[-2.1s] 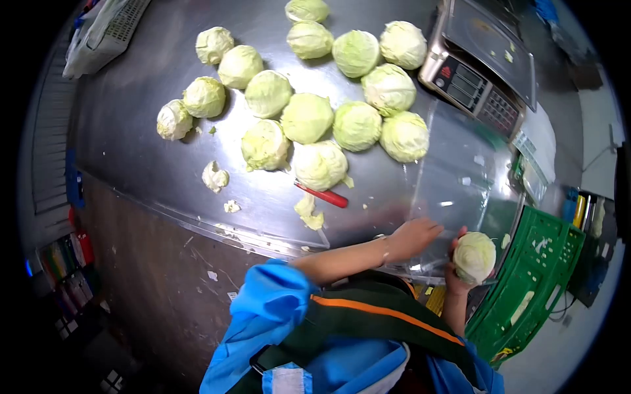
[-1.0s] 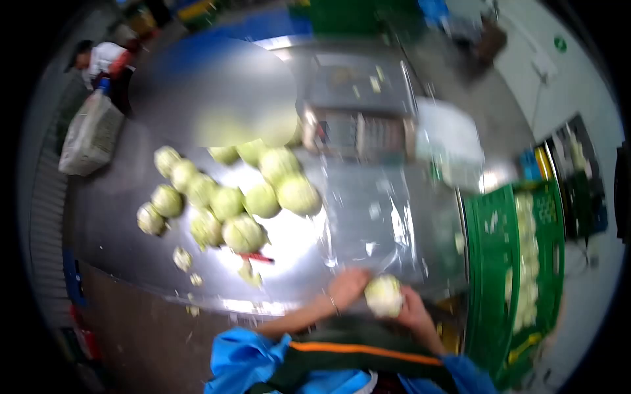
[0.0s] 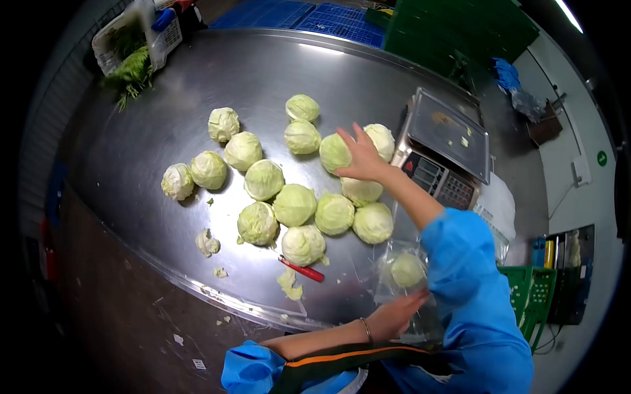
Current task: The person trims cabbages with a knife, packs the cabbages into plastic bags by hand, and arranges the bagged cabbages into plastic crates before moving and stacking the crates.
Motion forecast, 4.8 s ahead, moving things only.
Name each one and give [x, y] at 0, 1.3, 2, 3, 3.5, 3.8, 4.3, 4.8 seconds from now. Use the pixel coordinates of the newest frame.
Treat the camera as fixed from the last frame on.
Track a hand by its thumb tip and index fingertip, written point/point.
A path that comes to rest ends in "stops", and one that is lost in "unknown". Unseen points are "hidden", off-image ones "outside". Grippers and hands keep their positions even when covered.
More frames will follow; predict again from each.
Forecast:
pale green cabbage: [406, 270] [406, 270] [406, 270] [406, 270] [406, 270] [435, 289] [490, 324] [432, 297]
pale green cabbage: [302, 137] [403, 322] [380, 279] [393, 273] [393, 272] [432, 274] [474, 322] [423, 297]
clear plastic bag: [404, 276] [420, 292] [406, 288] [407, 288] [405, 284] [453, 297] [493, 339] [446, 311]
left hand: [407, 319]/[425, 294] [403, 334]/[436, 306] [389, 310]/[389, 294] [389, 326]/[393, 311] [400, 311]/[401, 286] [467, 285]/[466, 275] [497, 300]/[498, 296] [435, 281]/[437, 277]
right hand: [340, 175]/[342, 132] [436, 327]/[415, 318] [418, 305]/[422, 294] [403, 331]/[410, 314] [420, 314]/[428, 301] [489, 300]/[490, 289] [527, 342]/[535, 328] [470, 328]/[474, 315]

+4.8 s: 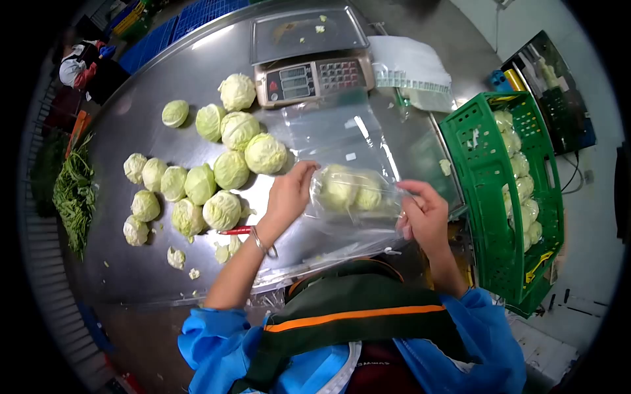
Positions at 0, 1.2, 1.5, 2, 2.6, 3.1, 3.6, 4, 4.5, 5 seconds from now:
pale green cabbage: [336, 188] [329, 192] [320, 193] [320, 196] [320, 196] [303, 198] [264, 221] [273, 221] [290, 241] [293, 250]
pale green cabbage: [368, 192] [365, 180] [357, 179] [356, 182] [356, 182] [349, 183] [320, 195] [314, 210] [325, 226] [327, 239]
clear plastic bag: [355, 195] [337, 197] [319, 204] [317, 215] [324, 209] [329, 193] [280, 217] [286, 210] [301, 232] [315, 242]
left hand: [311, 170]/[316, 165] [290, 187]/[294, 186] [273, 205]/[271, 201] [267, 227]/[269, 236] [246, 223]/[247, 218] [251, 192]/[261, 184] [181, 229]/[201, 220] [216, 203]/[229, 208] [256, 250]/[256, 249] [314, 263]/[305, 245]
right hand: [404, 201]/[399, 183] [382, 198]/[379, 186] [364, 203]/[361, 192] [258, 251]/[269, 245] [429, 262]/[436, 236] [429, 168]/[423, 172] [415, 160]/[401, 161] [347, 165]/[343, 173] [346, 214]/[344, 223] [356, 215]/[356, 221]

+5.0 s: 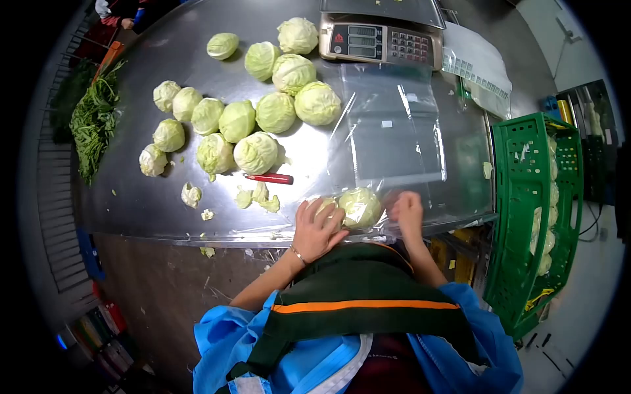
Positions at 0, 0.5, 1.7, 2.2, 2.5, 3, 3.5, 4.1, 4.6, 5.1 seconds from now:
pale green cabbage: [324, 211] [314, 200] hidden hidden hidden hidden hidden hidden hidden hidden
pale green cabbage: [359, 208] [353, 195] [520, 281] hidden hidden hidden hidden hidden hidden hidden
clear plastic bag: [350, 209] [337, 195] [525, 271] hidden hidden hidden hidden hidden hidden hidden
pale green cabbage: [223, 45] [223, 45] [223, 45] [223, 45] [223, 45] [223, 42] [296, 180] [351, 180] [347, 174] [328, 174]
left hand: [345, 231]/[342, 209] [314, 170]/[312, 167] [359, 206]/[362, 202] [368, 212]/[367, 200] [235, 141]/[220, 126] [232, 45]/[217, 31] [198, 160]/[201, 128] [139, 151]/[128, 141] [224, 121]/[214, 103] [258, 63]/[239, 50]
right hand: [398, 192]/[396, 197] [355, 162]/[350, 166] [537, 278]/[531, 269] [551, 246]/[548, 246] [566, 186]/[567, 180] [346, 171]/[349, 165] [308, 135]/[282, 154] [381, 152]/[333, 155] [375, 145]/[327, 154] [347, 145]/[323, 152]

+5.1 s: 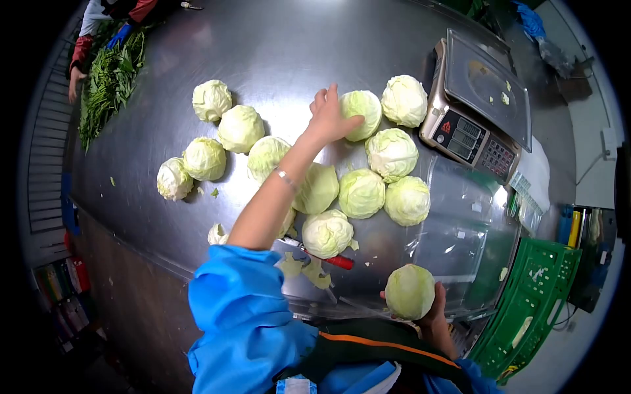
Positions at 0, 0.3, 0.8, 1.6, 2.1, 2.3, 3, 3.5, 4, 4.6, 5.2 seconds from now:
pale green cabbage: [409, 292] [416, 285] [410, 281] [403, 288] [405, 286] [406, 286] [436, 275] [484, 312] [444, 325] [442, 262] [441, 266]
pale green cabbage: [212, 100] [212, 100] [212, 100] [212, 100] [213, 99] [212, 97] [327, 296] [320, 300] stops
pale green cabbage: [286, 221] [286, 221] [269, 214] [262, 235] stops
clear plastic bag: [456, 222] [456, 222] [456, 222] [456, 222] [456, 222] [456, 222] [456, 222] [448, 230] [444, 240] [435, 252] [426, 257]
left hand: [362, 125]/[337, 90] [360, 118]/[327, 83] [249, 208]/[236, 176] [232, 127]/[208, 106] [219, 94]/[182, 86] [223, 95]/[193, 90] [322, 317]/[332, 296] [427, 294]/[439, 281] [438, 298]/[446, 294] [460, 314]/[470, 305] [367, 214]/[380, 175]
right hand: [443, 282]/[409, 267] [446, 277]/[412, 264] [436, 267]/[399, 260] [424, 276]/[391, 266] [428, 272]/[394, 266] [431, 272]/[399, 264] [465, 282]/[440, 267] [508, 321]/[497, 303] [479, 323]/[460, 314] [465, 287]/[476, 276] [486, 312]/[482, 305]

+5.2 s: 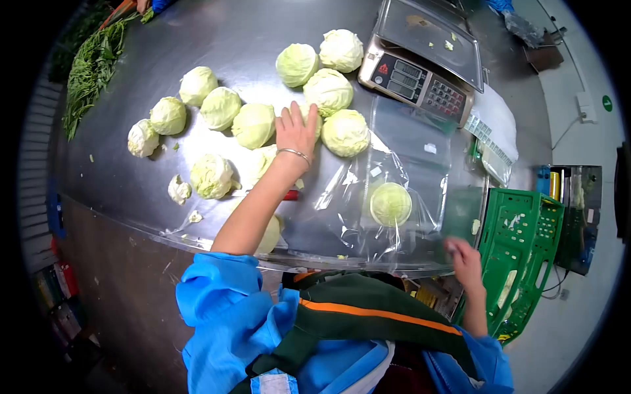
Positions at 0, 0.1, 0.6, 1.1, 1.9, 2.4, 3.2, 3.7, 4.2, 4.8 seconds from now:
pale green cabbage: [390, 204] [390, 204] [390, 204] [390, 204] [390, 204] [390, 204] [435, 218] [401, 228] [417, 256] [393, 256]
pale green cabbage: [308, 124] [306, 125] [452, 257] [429, 279] [413, 275] [355, 233] [457, 242] [439, 228] [448, 255] [429, 261]
clear plastic bag: [385, 202] [385, 202] [385, 202] [378, 209] [378, 210] [360, 202] [452, 210] [401, 231] [425, 237] [401, 224]
left hand: [306, 147]/[310, 103] [305, 146]/[311, 104] [412, 274]/[416, 232] [393, 262]/[401, 253] [381, 268]/[392, 249] [341, 255]/[328, 239] [466, 215]/[470, 206] [378, 231]/[377, 227] [422, 231]/[419, 228] [351, 267]/[344, 270]
right hand: [455, 254]/[449, 246] [469, 287]/[469, 272] [487, 262]/[457, 226] [458, 272]/[428, 261] [438, 265]/[414, 258] [374, 240]/[406, 220] [522, 236]/[518, 235] [463, 252]/[465, 256] [493, 261]/[492, 270] [361, 298]/[362, 292]

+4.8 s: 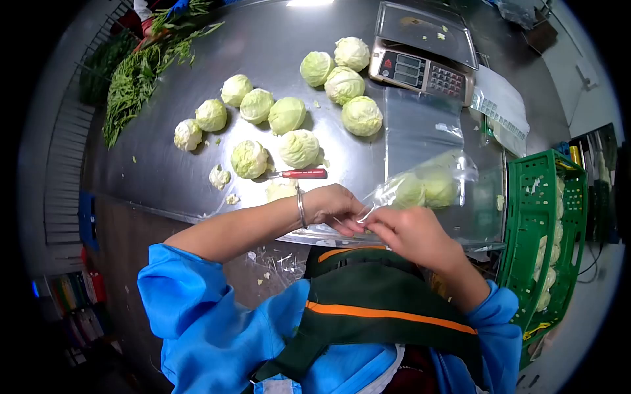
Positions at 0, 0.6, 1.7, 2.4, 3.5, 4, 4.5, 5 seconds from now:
pale green cabbage: [404, 191] [383, 193] [404, 188] [394, 168] [380, 208] [458, 179] [558, 278] [527, 293]
pale green cabbage: [437, 187] [414, 193] [437, 193] [432, 181] [403, 208] [481, 217] [547, 305] [520, 313]
clear plastic bag: [419, 187] [407, 198] [424, 188] [415, 157] [393, 207] [477, 198] [555, 292] [525, 303]
left hand: [369, 210]/[364, 217] [355, 210]/[353, 220] [378, 194]/[382, 189] [348, 120]/[355, 137] [382, 225]/[382, 193] [462, 124]/[453, 153] [569, 283]/[562, 269] [530, 292]/[524, 280]
right hand: [376, 225]/[376, 219] [355, 222]/[359, 216] [471, 195]/[470, 187] [479, 159]/[472, 162] [406, 200]/[404, 191] [505, 223]/[494, 211] [552, 312]/[543, 307] [537, 291]/[534, 290]

